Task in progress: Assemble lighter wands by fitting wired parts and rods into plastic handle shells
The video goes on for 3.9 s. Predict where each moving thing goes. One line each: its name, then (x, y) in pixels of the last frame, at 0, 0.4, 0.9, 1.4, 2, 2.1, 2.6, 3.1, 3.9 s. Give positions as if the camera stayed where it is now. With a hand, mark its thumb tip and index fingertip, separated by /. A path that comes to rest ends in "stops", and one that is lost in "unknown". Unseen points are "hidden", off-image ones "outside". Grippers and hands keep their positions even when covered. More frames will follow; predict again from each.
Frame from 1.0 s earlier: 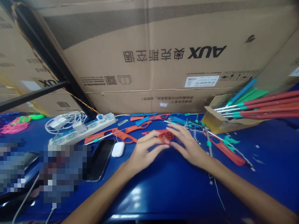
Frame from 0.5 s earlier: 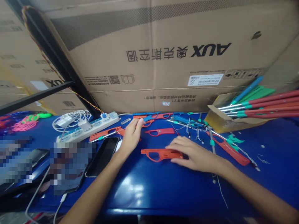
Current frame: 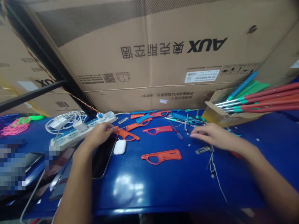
metal rod with green collar and wire: (110, 134) (115, 132) (154, 130) (161, 140) (159, 138) (157, 138) (156, 140) (149, 144) (131, 154)
small black igniter with white wire: (215, 173) (215, 173) (215, 173) (215, 169) (213, 155) (215, 153) (174, 126) (172, 130) (169, 137)
left hand: (116, 128)/(116, 130) (113, 132)/(116, 131) (152, 131)/(154, 129) (159, 141)/(162, 140) (157, 140)/(161, 137) (156, 139)/(160, 137) (159, 145)/(161, 139) (165, 148)/(164, 144) (166, 141)/(168, 137)
right hand: (190, 137)/(191, 140) (213, 141)/(223, 147) (217, 147)/(227, 151) (218, 164)/(213, 164) (222, 159)/(217, 158) (223, 155)/(217, 153) (178, 125)/(176, 123) (179, 131)/(178, 128) (178, 142)/(174, 136)

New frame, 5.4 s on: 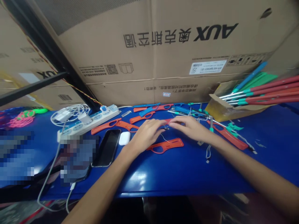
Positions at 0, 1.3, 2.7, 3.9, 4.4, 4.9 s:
metal rod with green collar and wire: (159, 131) (154, 119) (152, 125) (145, 150) (150, 147) (147, 150)
small black igniter with white wire: (166, 128) (182, 111) (174, 119) (170, 123) (170, 122) (170, 126)
left hand: (165, 130)/(168, 124) (155, 121)/(154, 118) (160, 126)/(157, 122) (164, 128)/(170, 124) (166, 127)/(170, 124) (166, 126)/(171, 123)
right hand: (170, 125)/(168, 126) (190, 112)/(189, 112) (181, 122)/(181, 122) (173, 130)/(171, 130) (173, 128)/(170, 123) (173, 128)/(171, 128)

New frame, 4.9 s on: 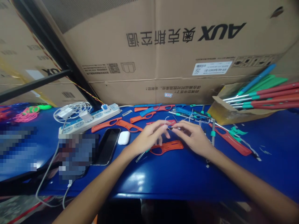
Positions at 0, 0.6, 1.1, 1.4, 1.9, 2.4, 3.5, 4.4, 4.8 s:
metal rod with green collar and wire: (145, 151) (146, 154) (147, 156) (145, 161) (145, 162) (144, 162) (142, 163) (139, 167) (142, 167)
small black igniter with white wire: (170, 127) (168, 132) (169, 133) (170, 134) hidden hidden hidden hidden hidden
left hand: (166, 127)/(171, 124) (167, 130)/(172, 127) (168, 133)/(170, 133) (169, 135)/(171, 136) (170, 137)/(171, 137) (169, 137)/(171, 138) (169, 137)/(170, 138) (171, 139)/(168, 144) (172, 139)/(170, 142)
right hand: (173, 130)/(171, 130) (170, 134)/(168, 134) (171, 136)/(169, 130) (173, 136)/(170, 132) (172, 137)/(171, 137) (172, 136)/(172, 137) (172, 133)/(172, 136) (179, 126)/(183, 129) (175, 136)/(175, 135)

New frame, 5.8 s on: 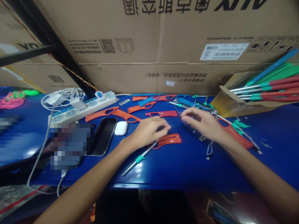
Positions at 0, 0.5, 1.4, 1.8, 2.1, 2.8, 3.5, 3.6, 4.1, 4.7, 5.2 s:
metal rod with green collar and wire: (140, 159) (140, 159) (143, 150) (145, 150) (146, 149) (143, 151) (148, 156) (149, 156) (148, 156) (146, 150) (145, 149)
left hand: (169, 128)/(168, 132) (172, 129)/(168, 135) (168, 121)/(168, 129) (168, 120)/(167, 129) (167, 118)/(166, 127) (167, 116)/(166, 125) (165, 112)/(164, 119) (166, 114)/(166, 122) (168, 120)/(167, 128) (168, 120)/(167, 121) (168, 120)/(169, 121)
right hand: (182, 118)/(182, 118) (176, 128)/(171, 129) (167, 136)/(163, 128) (165, 134)/(162, 129) (168, 130)/(165, 129) (169, 129)/(167, 128) (170, 130)/(168, 129) (170, 130)/(168, 129) (170, 130)/(169, 128) (170, 131)/(172, 130) (171, 131)/(173, 128)

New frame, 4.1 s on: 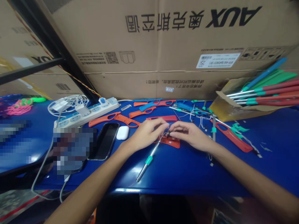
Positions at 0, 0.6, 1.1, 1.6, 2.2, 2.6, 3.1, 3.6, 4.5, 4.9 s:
metal rod with green collar and wire: (149, 160) (147, 154) (146, 153) (147, 153) (145, 153) (145, 155) (155, 159) (147, 151) (133, 137) (133, 136)
small black igniter with white wire: (167, 134) (168, 135) (169, 133) (171, 131) (169, 132) (168, 132) (169, 130) (169, 128) (171, 125) (171, 125)
left hand: (168, 125)/(167, 132) (168, 124)/(167, 125) (168, 124)/(169, 125) (171, 133)/(169, 126) (171, 135)/(169, 133) (168, 133)/(166, 134) (168, 136)/(167, 132) (161, 126)/(167, 131) (167, 126)/(171, 126) (166, 127)/(172, 129)
right hand: (170, 134)/(169, 132) (170, 135)/(172, 134) (171, 136)/(173, 132) (172, 132)/(172, 130) (171, 134)/(171, 133) (170, 133)/(170, 134) (172, 130)/(171, 131) (172, 128)/(171, 128) (174, 126)/(174, 125) (174, 126)/(174, 126)

